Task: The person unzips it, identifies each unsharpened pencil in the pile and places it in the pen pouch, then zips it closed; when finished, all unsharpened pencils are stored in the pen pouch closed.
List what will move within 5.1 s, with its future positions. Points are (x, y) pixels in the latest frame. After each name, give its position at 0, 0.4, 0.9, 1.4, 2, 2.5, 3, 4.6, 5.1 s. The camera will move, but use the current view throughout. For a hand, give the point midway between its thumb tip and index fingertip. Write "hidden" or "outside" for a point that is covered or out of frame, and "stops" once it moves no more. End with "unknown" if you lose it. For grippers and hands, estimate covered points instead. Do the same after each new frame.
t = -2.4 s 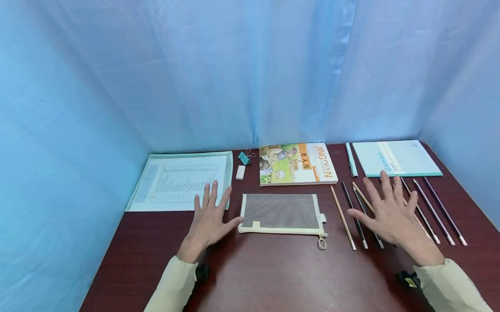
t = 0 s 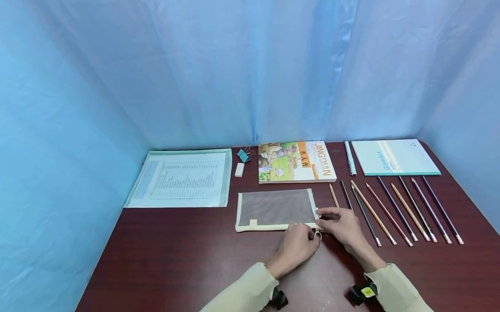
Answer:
mesh zipper pen pouch: (277, 211) (277, 210) (277, 211) (276, 212) (278, 212) (278, 212) (277, 213) (255, 225) (255, 226)
left hand: (317, 240) (312, 236) (273, 233) (226, 232) (251, 230) (256, 227) (275, 227) (271, 220) (271, 222)

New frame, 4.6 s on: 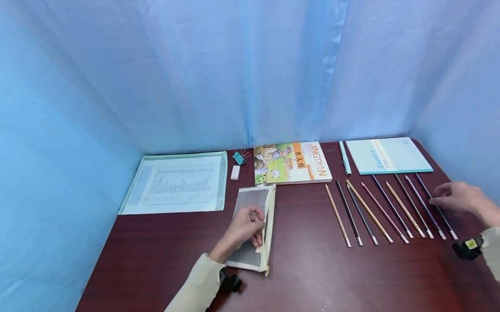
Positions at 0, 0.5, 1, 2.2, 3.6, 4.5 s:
dark blue unsharpened pencil: (436, 206) (434, 199) (432, 193) (321, 222) (277, 229) hidden

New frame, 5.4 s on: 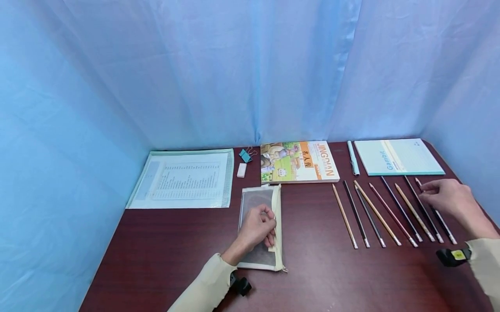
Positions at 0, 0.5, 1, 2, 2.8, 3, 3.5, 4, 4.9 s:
dark green unsharpened pencil: (423, 209) (429, 205) (434, 202) (378, 202) (320, 223) (305, 227) (282, 230) hidden hidden

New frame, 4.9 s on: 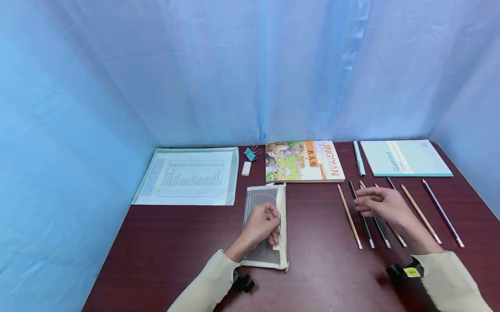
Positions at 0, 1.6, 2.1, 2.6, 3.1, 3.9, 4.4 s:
blue unsharpened pencil: (405, 205) hidden (397, 200) (370, 208) (330, 223) (282, 225) hidden

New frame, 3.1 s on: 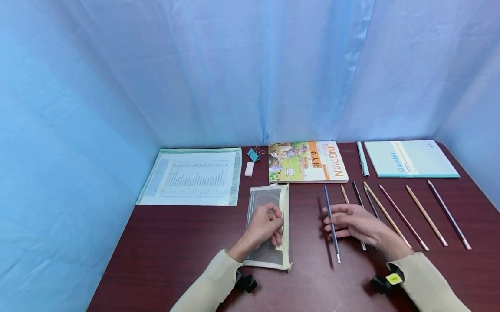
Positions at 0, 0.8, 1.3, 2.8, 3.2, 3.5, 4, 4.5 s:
blue unsharpened pencil: (332, 224) (284, 226) hidden hidden hidden hidden hidden hidden
yellow unsharpened pencil: (387, 214) (387, 214) (387, 214) (388, 205) (382, 205) (376, 204) (351, 213) (314, 226)
right hand: (328, 214) (286, 212) (307, 210) (391, 207) unknown

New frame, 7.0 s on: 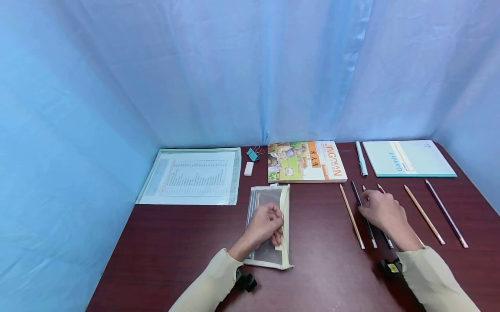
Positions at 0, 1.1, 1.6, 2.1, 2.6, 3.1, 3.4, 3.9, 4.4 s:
black unsharpened pencil: (363, 214) (362, 206) (343, 214) (313, 225) (294, 228) hidden hidden hidden hidden
left hand: (286, 219) (286, 219) (286, 219) (285, 219) (286, 218) (286, 218) (286, 219) (287, 221) (283, 260)
right hand: (366, 205) (358, 198) (343, 205) (311, 217) (291, 214) (288, 211) (298, 195) (287, 184) (288, 190)

